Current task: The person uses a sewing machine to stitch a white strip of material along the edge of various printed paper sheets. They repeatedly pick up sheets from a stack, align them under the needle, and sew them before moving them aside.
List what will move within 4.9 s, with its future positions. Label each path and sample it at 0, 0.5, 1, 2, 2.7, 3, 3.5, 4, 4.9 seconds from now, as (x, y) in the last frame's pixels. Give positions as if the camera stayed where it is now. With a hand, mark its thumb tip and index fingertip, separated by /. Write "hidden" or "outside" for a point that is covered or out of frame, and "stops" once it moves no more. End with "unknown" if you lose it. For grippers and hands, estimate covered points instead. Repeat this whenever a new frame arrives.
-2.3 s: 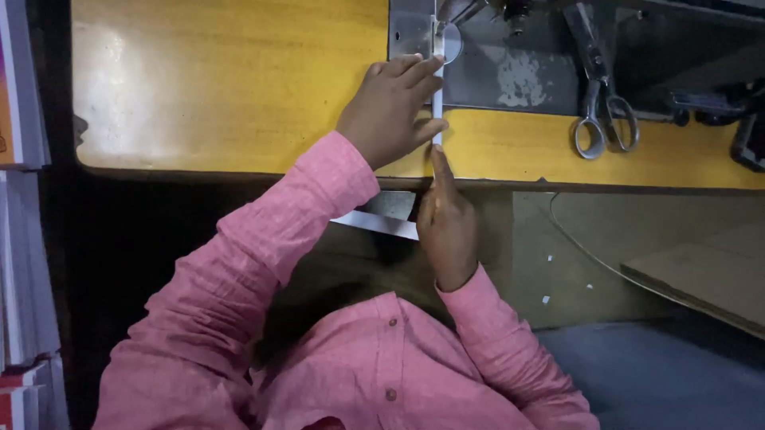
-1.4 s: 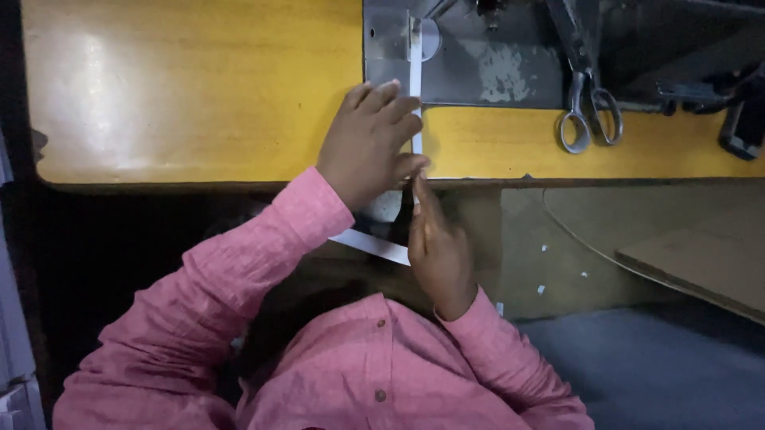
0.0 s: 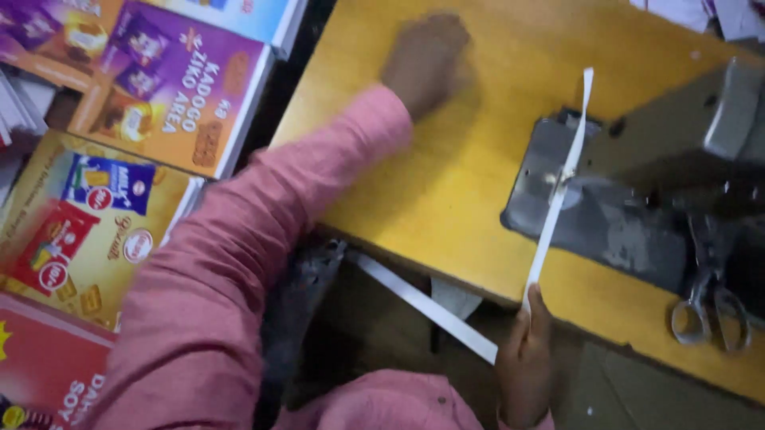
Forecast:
long white fabric strip: (534, 272) (539, 273) (536, 274) (534, 318) (542, 312) (536, 308) (535, 307) (534, 292) (554, 225)
red and white tomato sachet sheet: hidden hidden hidden (473, 225) (477, 234) (477, 230) (479, 214) (487, 186) (508, 124)
right hand: (524, 316)/(534, 291) (527, 314)/(536, 291) (526, 319)/(534, 291) (529, 338)/(541, 301) (525, 351)/(539, 308) (517, 352)/(530, 308) (523, 343)/(534, 305) (530, 320)/(537, 288) (557, 253)/(551, 230)

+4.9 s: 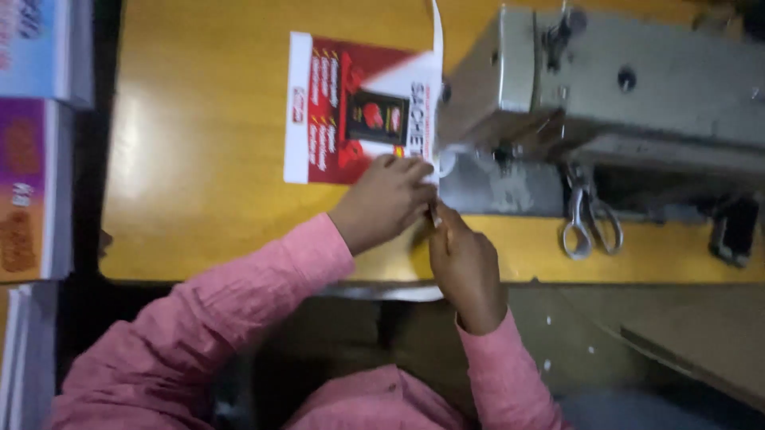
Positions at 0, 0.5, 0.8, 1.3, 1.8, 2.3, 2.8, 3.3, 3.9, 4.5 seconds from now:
long white fabric strip: (435, 201) (433, 233) (443, 257) (448, 259) (442, 277) (449, 298) (447, 305) (444, 293) (442, 257) (439, 277)
blue and yellow Zesta jam sheet: (29, 45) (29, 45) (29, 45) outside (220, 121) (366, 278) (360, 270) (363, 280) (364, 238) (362, 217)
left hand: (427, 209)/(430, 197) (428, 229)/(433, 221) (364, 197)/(375, 188) (97, 78)/(47, 65) (271, 167)/(259, 162) (476, 363)/(435, 313) (436, 271)/(438, 243) (453, 293)/(447, 246) (449, 248)/(442, 210) (452, 251)/(440, 214)
right hand: (442, 229)/(434, 206) (438, 269)/(431, 239) (448, 312)/(447, 278) (452, 317)/(451, 282) (447, 328)/(444, 292) (467, 325)/(455, 289) (450, 333)/(452, 294) (443, 335)/(439, 302) (445, 286)/(440, 256) (438, 322)/(439, 280)

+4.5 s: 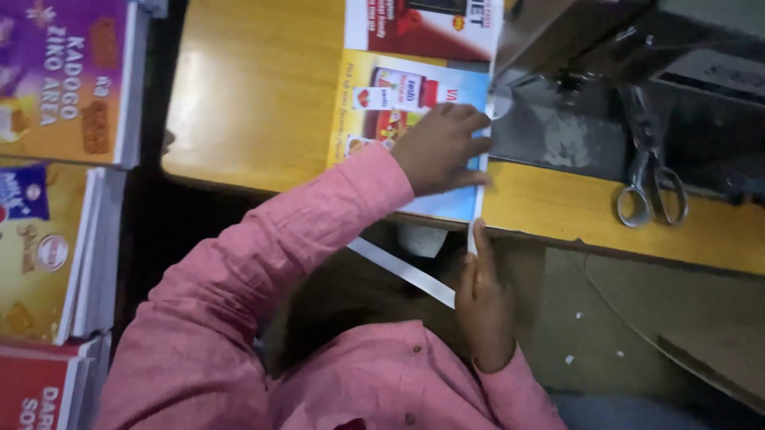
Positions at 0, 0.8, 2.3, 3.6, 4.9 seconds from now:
blue and yellow Zesta jam sheet: (409, 134) (426, 90) (431, 65) stops
purple and orange Kadogo sheet: (57, 78) hidden hidden (59, 81) (408, 161)
left hand: (495, 187)/(488, 150) (471, 191)/(479, 177) (481, 202)/(480, 181) (138, 102)/(147, 108) (473, 193)/(500, 161)
right hand: (469, 256)/(476, 214) (489, 218)/(481, 183) (476, 257)/(479, 220) (473, 259)/(477, 224) (471, 270)/(479, 229)

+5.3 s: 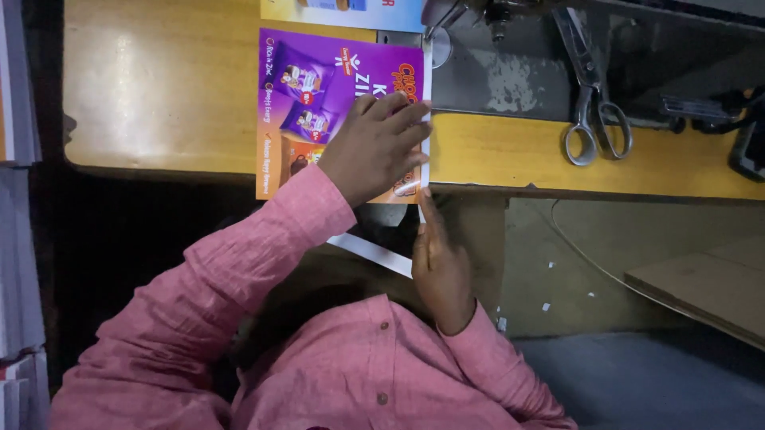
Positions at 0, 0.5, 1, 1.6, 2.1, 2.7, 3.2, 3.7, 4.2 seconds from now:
long white fabric strip: (424, 179) (424, 169) (424, 127) (427, 90) (425, 152) (424, 173) (425, 172) (419, 180) (421, 181)
purple and orange Kadogo sheet: (343, 116) (342, 80) (337, 17) outside (327, 6) stops
left hand: (431, 158)/(432, 126) (421, 153)/(420, 131) (407, 111)/(418, 109) (410, 71)/(417, 67) (417, 102)/(429, 94) (430, 155)/(423, 128) (424, 147)/(423, 115) (29, 249)/outside outside
right hand: (423, 230)/(421, 189) (427, 204)/(426, 166) (430, 143)/(422, 108) (431, 102)/(425, 71) (428, 201)/(433, 160) (423, 226)/(425, 185) (426, 221)/(425, 188) (422, 229)/(425, 195) (423, 234)/(422, 199)

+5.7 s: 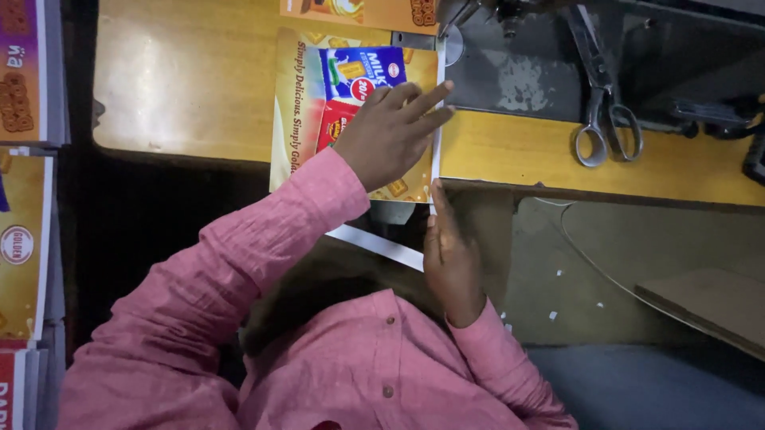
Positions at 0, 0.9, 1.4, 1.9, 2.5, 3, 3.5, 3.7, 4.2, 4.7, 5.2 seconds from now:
long white fabric strip: (435, 173) (432, 158) (434, 141) (436, 100) (437, 99) (431, 165) (430, 174) (429, 173) (432, 167) (422, 187) (423, 187)
golden milk biscuits sheet: (356, 116) (354, 80) (356, 37) (356, 2) (349, 1) (352, 12) stops
left hand: (429, 135)/(451, 107) (439, 130)/(436, 99) (421, 128)/(434, 123) (427, 80)/(431, 77) (429, 75)/(437, 60) (445, 133)/(442, 103) (449, 164)/(441, 127) (448, 158)/(442, 121) (402, 191)/(400, 154) (66, 392)/outside outside
right hand: (431, 221)/(433, 178) (429, 204)/(434, 168) (439, 156)/(436, 122) (442, 107)/(437, 82) (440, 114)/(434, 87) (431, 215)/(432, 181) (429, 216)/(428, 179) (428, 215)/(426, 173) (429, 214)/(424, 182) (421, 225)/(428, 191) (423, 232)/(427, 195)

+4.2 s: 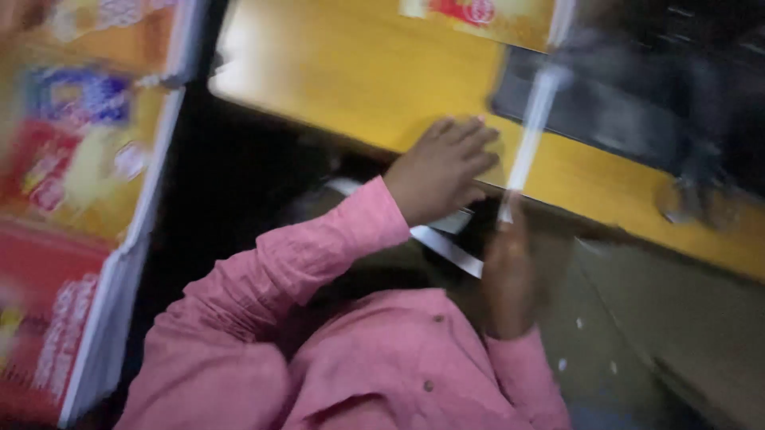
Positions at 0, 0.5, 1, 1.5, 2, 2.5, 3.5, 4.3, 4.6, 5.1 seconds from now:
long white fabric strip: (518, 179) (506, 195) (506, 196) (522, 188) (515, 206) (516, 207) (517, 192) (529, 164) (537, 143) (544, 117)
red soy sauce sheet: (42, 322) outside outside (409, 112) (436, 142) (453, 118) (453, 107) (469, 60) (476, 41) (481, 26)
left hand: (481, 195)/(489, 159) (136, 303)/(69, 280) outside (503, 121)/(512, 118) (456, 250)/(506, 184) (500, 228)/(516, 157) (525, 181)/(531, 140) (520, 150)/(524, 148) (523, 122)/(533, 119) (538, 94)/(538, 92)
right hand: (502, 224)/(504, 192) (496, 232)/(510, 201) (495, 239)/(506, 205) (506, 235)/(514, 201) (515, 234)/(523, 201) (513, 232)/(523, 197) (505, 236)/(516, 200) (536, 180)/(536, 148) (542, 154)/(540, 124) (548, 126)/(544, 100)

